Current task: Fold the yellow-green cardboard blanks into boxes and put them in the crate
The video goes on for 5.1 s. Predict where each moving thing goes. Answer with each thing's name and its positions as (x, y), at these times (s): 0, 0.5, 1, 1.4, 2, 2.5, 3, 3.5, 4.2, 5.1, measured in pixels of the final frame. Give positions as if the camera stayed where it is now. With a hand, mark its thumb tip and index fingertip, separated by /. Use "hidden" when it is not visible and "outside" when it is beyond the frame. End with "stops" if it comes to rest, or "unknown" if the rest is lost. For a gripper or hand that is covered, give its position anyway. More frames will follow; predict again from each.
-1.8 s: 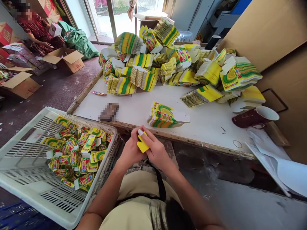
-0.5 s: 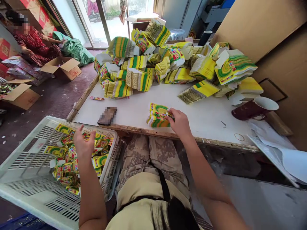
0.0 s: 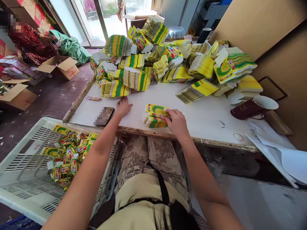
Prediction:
yellow-green cardboard box: (157, 111) (158, 111) (159, 110) (159, 109) (159, 108) (159, 108) (160, 108) (155, 113) (126, 137) (145, 139)
left hand: (132, 104)/(128, 98) (131, 103)/(129, 99) (130, 100)/(126, 98) (126, 97)/(126, 98) (128, 98)/(128, 99) (126, 101)/(128, 97) (128, 103)/(128, 100) (140, 119)/(139, 109) (112, 132)/(126, 129) (147, 146)/(143, 129)
right hand: (165, 115)/(163, 111) (164, 115)/(163, 111) (165, 115)/(163, 112) (165, 115)/(163, 112) (165, 115)/(163, 112) (165, 115)/(163, 112) (164, 115)/(164, 109) (160, 122)/(165, 116) (134, 149)/(133, 141) (150, 142)/(149, 131)

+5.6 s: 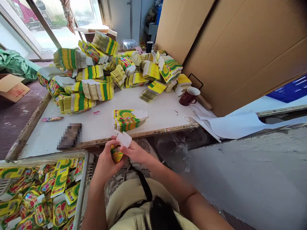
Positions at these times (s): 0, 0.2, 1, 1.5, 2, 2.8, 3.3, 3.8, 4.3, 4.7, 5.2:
yellow-green cardboard box: (118, 151) (111, 154) (92, 157) (72, 162) (11, 200) stops
yellow-green cardboard box: (126, 115) (126, 115) (126, 115) (126, 115) (124, 116) (102, 146) (113, 150) (118, 152) (111, 143) (105, 150) hidden
left hand: (122, 156)/(117, 142) (119, 155)/(111, 138) (82, 155)/(92, 146) (47, 172)/(63, 155) (60, 158)/(78, 146) (97, 147)/(97, 143) (123, 156)/(112, 139) (124, 156)/(117, 143) (112, 148)/(94, 138) (81, 149)/(86, 148) (53, 160)/(36, 159)
right hand: (115, 151)/(110, 138) (113, 157)/(103, 146) (104, 165)/(102, 157) (111, 144)/(112, 131) (132, 121)/(132, 114) (114, 146)/(113, 146) (117, 146)/(118, 129) (116, 146)/(112, 136) (120, 142)/(118, 129) (112, 158)/(108, 152) (130, 122)/(130, 114)

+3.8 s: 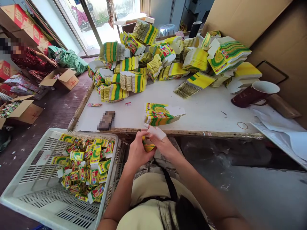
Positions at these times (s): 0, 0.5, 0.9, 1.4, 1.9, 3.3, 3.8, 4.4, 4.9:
yellow-green cardboard box: (149, 142) (143, 133) (137, 138) hidden hidden hidden hidden hidden hidden
yellow-green cardboard box: (158, 109) (158, 109) (158, 109) (159, 109) (135, 133) (148, 145) (141, 136) (134, 140) (132, 139)
left hand: (153, 148)/(148, 134) (144, 138)/(128, 125) (118, 132)/(122, 132) (97, 136)/(87, 133) (131, 137)/(131, 126) (150, 150)/(149, 136) (139, 140)/(129, 128) (116, 136)/(120, 130) (114, 136)/(122, 132)
right hand: (148, 137)/(143, 126) (152, 133)/(150, 121) (142, 147)/(139, 141) (162, 115)/(164, 107) (146, 136)/(148, 127) (147, 140)/(142, 129) (147, 139)/(149, 120) (143, 148)/(138, 142) (140, 146)/(138, 137)

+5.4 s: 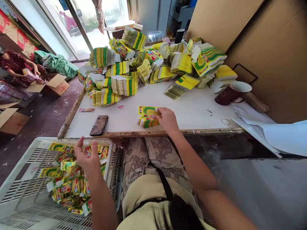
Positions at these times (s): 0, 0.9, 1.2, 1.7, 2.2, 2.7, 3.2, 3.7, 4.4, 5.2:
yellow-green cardboard box: (149, 111) (119, 142) (118, 140) (131, 144) (138, 147) (131, 136) (125, 144) hidden hidden hidden
yellow-green cardboard box: hidden (150, 112) (150, 112) (150, 112) (150, 112) (150, 112) (150, 112) (150, 112) (116, 150) (130, 141)
left hand: (93, 142)/(80, 138) (120, 143)/(119, 136) (115, 145)/(114, 135) (135, 153)/(120, 132) (141, 152)/(136, 140) (130, 139)/(116, 129) (104, 141)/(111, 137) unknown
right hand: (156, 114)/(155, 111) (126, 153)/(128, 144) (128, 146)/(130, 146) (139, 143)/(135, 150) (133, 143)/(131, 133) (139, 137)/(136, 125) (130, 156)/(128, 145) (150, 121)/(151, 113) (131, 158)/(131, 145) (145, 137)/(141, 140)

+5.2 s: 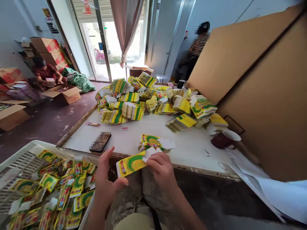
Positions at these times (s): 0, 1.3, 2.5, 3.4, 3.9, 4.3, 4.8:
yellow-green cardboard box: (134, 164) (120, 167) (116, 169) (94, 164) hidden hidden hidden
yellow-green cardboard box: (153, 141) (153, 141) (153, 141) (153, 141) (153, 141) (127, 161) (119, 164)
left hand: (127, 175)/(113, 150) (112, 165)/(115, 154) (96, 167)/(110, 157) (97, 158)/(88, 154) (121, 160)/(115, 151) (128, 162)/(130, 152) (113, 162)/(123, 153)
right hand: (147, 164)/(143, 166) (130, 181)/(128, 160) (124, 183)/(124, 172) (140, 158)/(143, 146) (157, 148)/(160, 141) (136, 169)/(143, 157) (127, 175)/(133, 166)

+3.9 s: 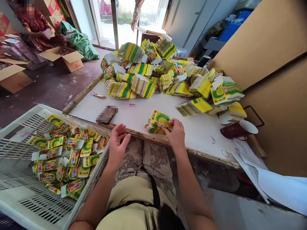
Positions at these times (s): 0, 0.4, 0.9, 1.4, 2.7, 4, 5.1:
yellow-green cardboard box: (162, 119) (136, 136) (128, 137) (132, 141) (139, 139) (144, 150) (137, 141)
left hand: (128, 134)/(122, 125) (136, 137)/(138, 127) (121, 135)/(130, 128) (129, 142)/(135, 131) (134, 134)/(135, 132) (147, 158)/(146, 136) (125, 132)/(127, 131)
right hand: (164, 127)/(169, 121) (142, 143)/(151, 134) (134, 148)/(139, 141) (138, 147)/(144, 140) (146, 143)/(144, 141) (145, 151)/(142, 137) (141, 148)/(144, 135)

